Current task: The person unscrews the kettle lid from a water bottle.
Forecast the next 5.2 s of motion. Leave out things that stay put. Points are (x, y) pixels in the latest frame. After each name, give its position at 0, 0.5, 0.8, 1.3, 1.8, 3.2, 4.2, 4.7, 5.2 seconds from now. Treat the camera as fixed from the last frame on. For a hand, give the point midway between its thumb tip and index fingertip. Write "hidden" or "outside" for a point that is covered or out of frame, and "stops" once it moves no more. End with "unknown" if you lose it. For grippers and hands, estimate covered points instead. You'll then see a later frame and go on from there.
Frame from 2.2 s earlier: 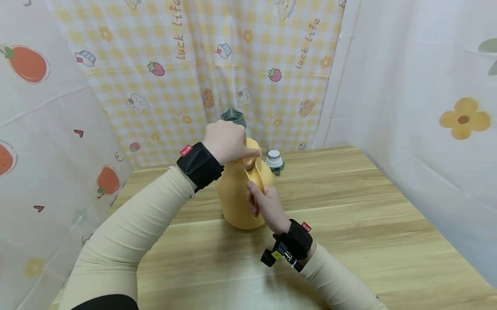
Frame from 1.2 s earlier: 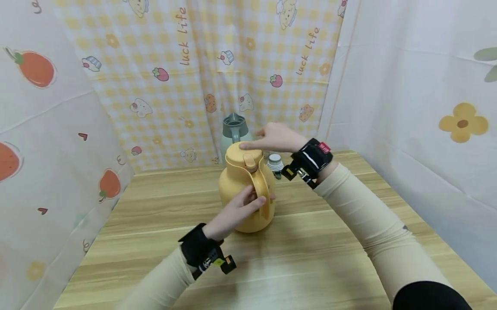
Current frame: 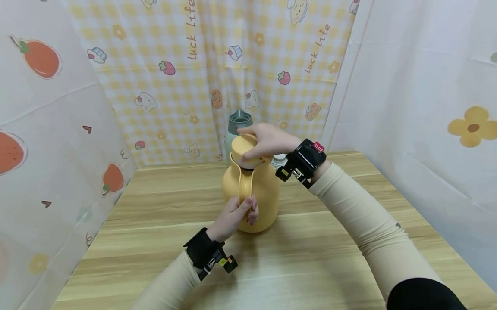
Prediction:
yellow thermos kettle: (251, 191) (251, 187) (251, 187) (247, 187) (231, 188) (229, 188) (177, 195) (136, 203) (129, 204)
yellow and white kettle lid: (246, 151) (303, 142) (304, 190) (290, 200) (283, 203) stops
left hand: (250, 206) (249, 205) (249, 204) (238, 204) (224, 205) (227, 206) (158, 211) (108, 221) (95, 216)
right hand: (236, 143) (302, 131) (306, 178) (292, 194) (291, 196) (284, 201) stops

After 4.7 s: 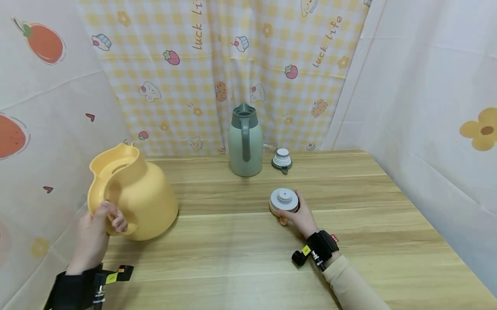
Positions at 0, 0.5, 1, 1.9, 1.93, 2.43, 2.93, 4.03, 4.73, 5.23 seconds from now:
yellow thermos kettle: (136, 195) (129, 195) (138, 178) (153, 153) stops
yellow and white kettle lid: (284, 201) (284, 203) (283, 202) (284, 203) (284, 203) (284, 203) (284, 203) (282, 201) (267, 207) (229, 204)
left hand: (107, 211) (95, 206) (104, 186) (126, 149) stops

